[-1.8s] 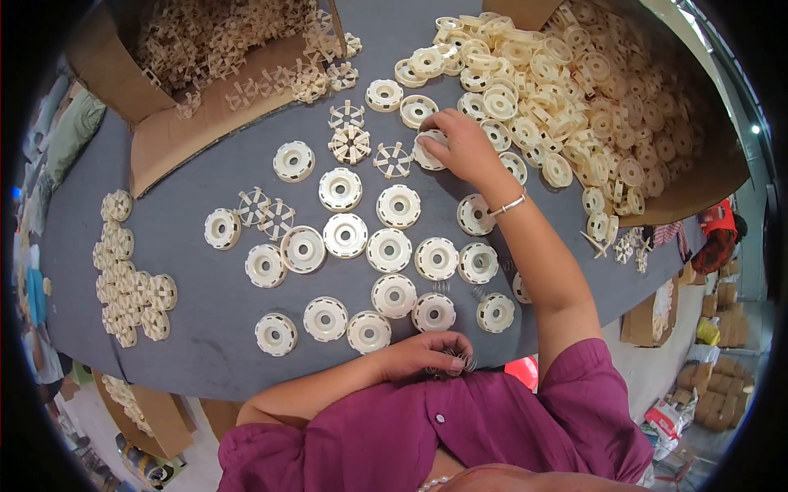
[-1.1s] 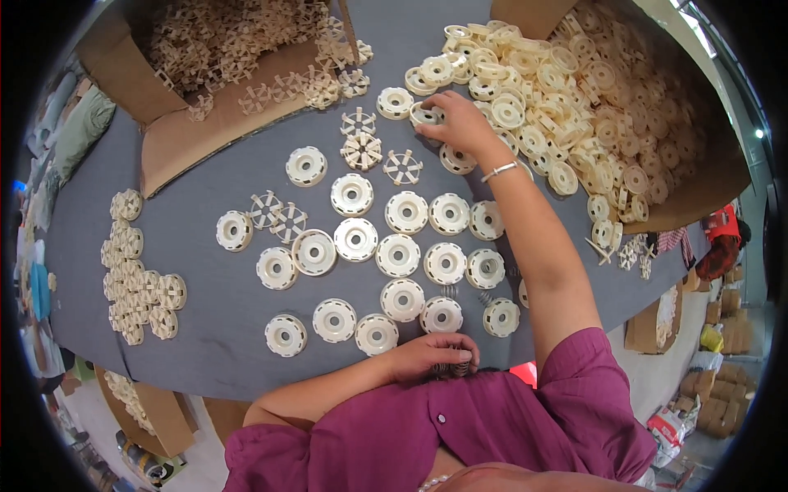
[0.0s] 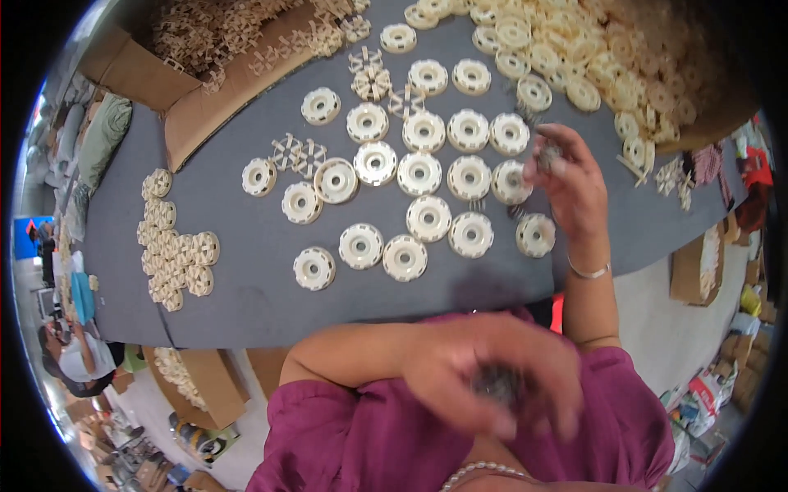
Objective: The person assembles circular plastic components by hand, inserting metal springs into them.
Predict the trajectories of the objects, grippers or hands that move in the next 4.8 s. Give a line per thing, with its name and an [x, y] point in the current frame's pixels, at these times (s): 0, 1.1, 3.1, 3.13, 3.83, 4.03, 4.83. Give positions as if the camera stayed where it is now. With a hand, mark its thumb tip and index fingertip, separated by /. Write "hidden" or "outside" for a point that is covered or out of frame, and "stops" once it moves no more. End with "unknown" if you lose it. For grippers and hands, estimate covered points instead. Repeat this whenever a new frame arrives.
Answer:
bunch of metal springs: [496, 384] [503, 289] [447, 297] [448, 297] [440, 295] [442, 309] [451, 311]
metal coil spring: hidden hidden [487, 243] [483, 236] [469, 238] stops
metal coil spring: hidden hidden hidden hidden [479, 285] [472, 284] [426, 218]
left hand: [511, 422]/[542, 422] [502, 284]/[509, 275] [470, 306]/[478, 281] [467, 308]/[476, 281] [458, 295]/[472, 267] [453, 286]/[471, 272] [475, 302]/[485, 298]
right hand: [544, 164]/[536, 137] [528, 315]/[540, 298] [492, 276]/[492, 264] [490, 262]/[491, 251] [484, 300]/[482, 273] [474, 299]/[471, 274] [493, 214]/[481, 197]

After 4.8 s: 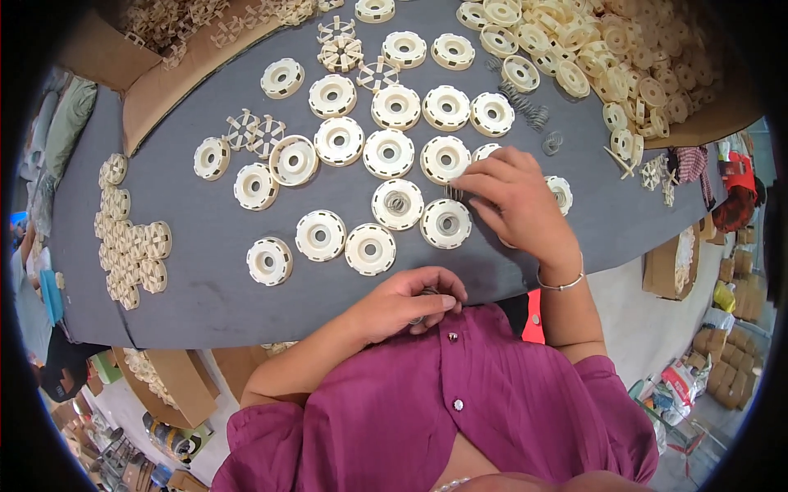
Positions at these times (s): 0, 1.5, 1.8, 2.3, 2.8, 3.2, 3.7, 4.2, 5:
bunch of metal springs: [425, 307] [336, 203] [354, 189] [374, 190] [390, 200] [385, 181] [399, 183] [351, 164] [348, 163]
metal coil spring: hidden hidden hidden [428, 181] [453, 151] [458, 106] hidden hidden hidden
left hand: [451, 298]/[462, 293] [335, 159]/[341, 155] [332, 163]/[351, 150] [378, 182]/[390, 162] [394, 195]/[409, 182] [383, 186]/[386, 159] [388, 193]/[384, 167] [342, 168]/[348, 147] [353, 170]/[345, 149]
right hand: [473, 200]/[461, 181] [412, 218]/[410, 207] [412, 220]/[410, 202] [430, 197]/[431, 187] [457, 162]/[459, 134] [457, 116]/[455, 94] [411, 203]/[404, 170] [435, 104]/[424, 78] [412, 108]/[405, 93]

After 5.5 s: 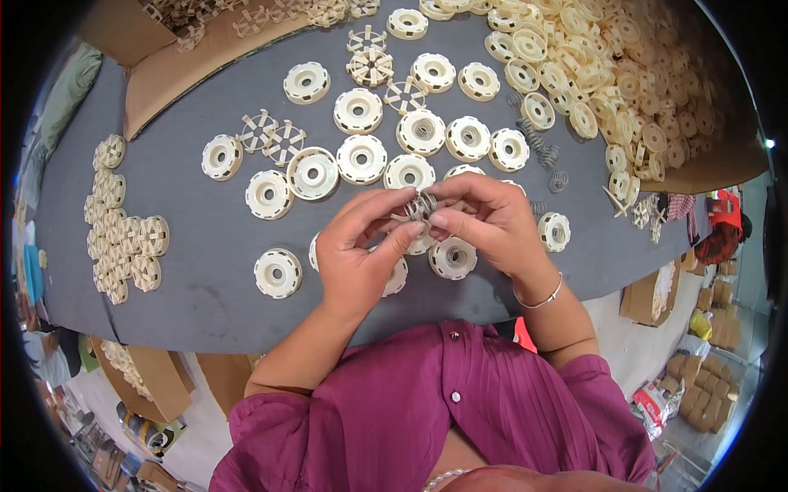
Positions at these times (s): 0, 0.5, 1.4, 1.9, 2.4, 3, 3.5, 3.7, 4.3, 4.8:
bunch of metal springs: [416, 208] [391, 189] [344, 170] [337, 172] [311, 174] hidden hidden hidden hidden hidden
metal coil spring: hidden [427, 226] [426, 177] [414, 176] [371, 158] [411, 177] stops
metal coil spring: [537, 207] [537, 207] [537, 207] [537, 207] [537, 207] [536, 205] [467, 310] [444, 314] [371, 323] [344, 320]
metal coil spring: [505, 233] [505, 233] [505, 233] [505, 233] [505, 233] [505, 233] [505, 233] [509, 235] [412, 316] hidden
left hand: [414, 227]/[405, 187] [376, 198]/[392, 185] [348, 184]/[345, 157] [341, 187]/[331, 158] [322, 179]/[313, 152] [286, 172]/[289, 161] [461, 317]/[472, 297] [438, 330]/[448, 325] [393, 319]/[402, 304] [304, 287]/[359, 275]
right hand: [438, 219]/[428, 198] [438, 244]/[440, 219] [425, 193]/[434, 178] [423, 189]/[421, 174] [385, 174]/[379, 146] [547, 208]/[547, 188] [479, 320]/[479, 289] [500, 247]/[510, 230] [422, 329]/[422, 303] [380, 323]/[371, 300]

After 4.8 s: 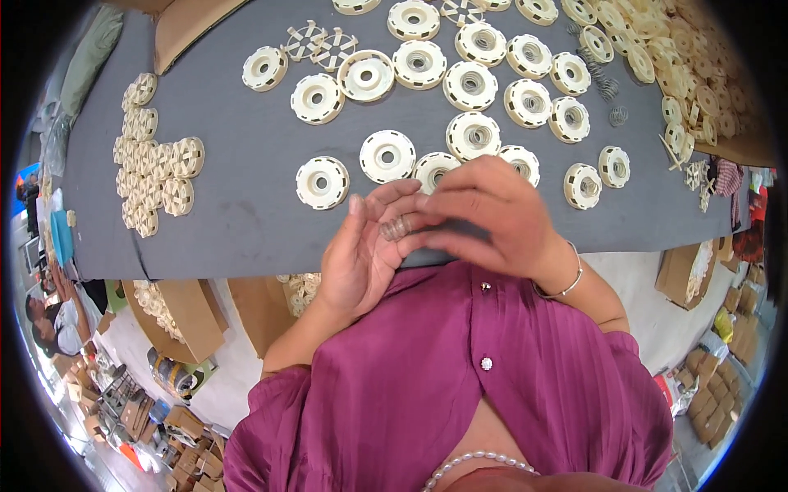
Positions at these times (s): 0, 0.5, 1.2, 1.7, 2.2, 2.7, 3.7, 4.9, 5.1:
bunch of metal springs: [607, 86] [607, 86] [607, 86] [607, 86] [603, 82] [496, 205] [515, 203] [497, 185] [495, 170]
metal coil spring: [395, 229] [362, 195] [332, 191] [313, 189] [343, 183] stops
metal coil spring: hidden hidden hidden hidden hidden hidden hidden [522, 187] [575, 118]
left hand: [352, 190]/[414, 182] [335, 194]/[333, 175] [341, 215]/[334, 208] [309, 200]/[297, 182] [300, 186]/[288, 166] [482, 182]/[513, 194] [506, 189]/[518, 192] [516, 199]/[516, 175] [499, 177]/[502, 155]
right hand: [435, 235]/[428, 205] [391, 195]/[386, 174] [422, 245]/[398, 236] [402, 174]/[385, 145] [608, 100]/[614, 79] [477, 229]/[498, 176] [531, 220]/[537, 203] [547, 203]/[551, 186] [585, 115]/[592, 108]

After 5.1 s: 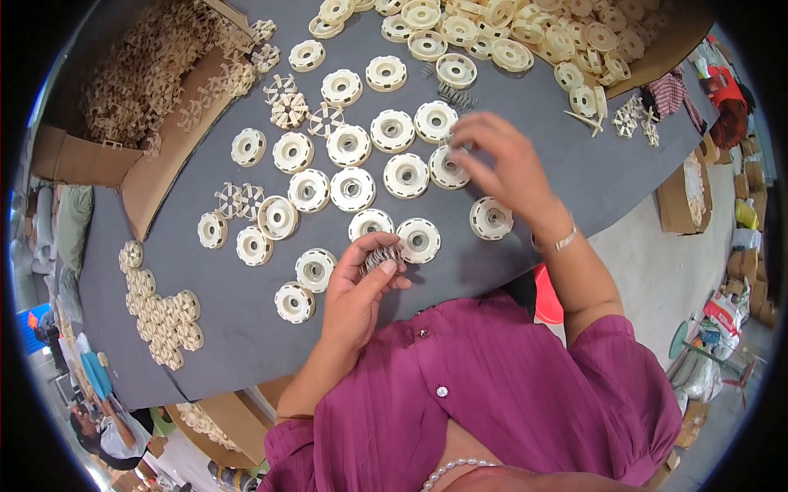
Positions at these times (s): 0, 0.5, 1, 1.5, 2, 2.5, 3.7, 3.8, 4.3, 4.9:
bunch of metal springs: [383, 258] [391, 262] [404, 259] [433, 275] [420, 294] [427, 297] [457, 288] [462, 283] stops
cream plastic disc: [456, 70] [457, 72] [528, 135] [517, 144] stops
cream plastic disc: [512, 55] [512, 55] [512, 55] [512, 55] [512, 55] [512, 56] [560, 181] [544, 172] stops
metal coil spring: hidden hidden [423, 69] [476, 86] [537, 114] [518, 143] stops
left hand: [392, 261]/[393, 238] [399, 270]/[399, 243] [403, 264]/[407, 241] [431, 275]/[431, 256] [428, 264]/[434, 262] [433, 269]/[440, 268] [459, 294]/[468, 266] [466, 297]/[473, 248] [460, 279]/[471, 256] [464, 288]/[471, 266]
right hand: [455, 159]/[458, 149] [471, 74]/[471, 67] [541, 119]/[533, 123] [439, 70]/[438, 59] [533, 119]/[530, 109] [509, 70]/[523, 46] [549, 207]/[570, 190] [547, 204]/[570, 185] [479, 300]/[476, 275] [543, 224]/[548, 209]

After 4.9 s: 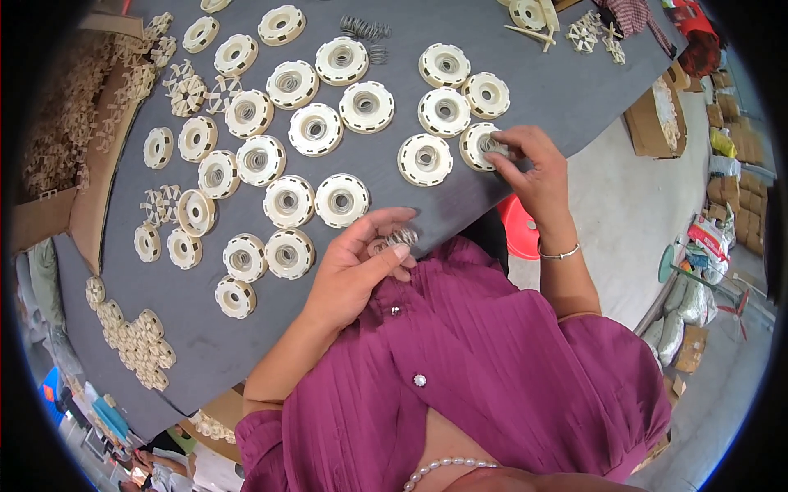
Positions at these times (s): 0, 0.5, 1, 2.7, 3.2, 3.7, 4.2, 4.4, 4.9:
bunch of metal springs: [396, 241] [400, 241] [384, 234] [377, 225] [383, 227] [393, 228] [396, 192] [402, 200] [404, 226]
cream plastic disc: outside outside outside [468, 24] [462, 32] stops
cream plastic disc: [528, 14] [528, 14] [528, 14] [526, 56] [497, 61] stops
T-shaped plastic sprue: [533, 34] [533, 34] [533, 34] [528, 98] [580, 39] [603, 63] stops
metal coil spring: hidden hidden [517, 100] [490, 99] stops
left hand: [404, 248]/[411, 219] [401, 249]/[397, 224] [367, 232]/[380, 217] [374, 230]/[381, 211] [376, 230]/[382, 214] [388, 235]/[391, 212] [404, 214]/[386, 169] [402, 214]/[394, 183] [407, 224]/[419, 210]
right hand: [494, 155]/[498, 138] [426, 249]/[417, 223] [518, 112]/[518, 84] [535, 85]/[541, 74] [575, 40]/[585, 30] [473, 6]/outside [440, 188]/[422, 161] [439, 212]/[423, 180] [512, 75]/[517, 63]

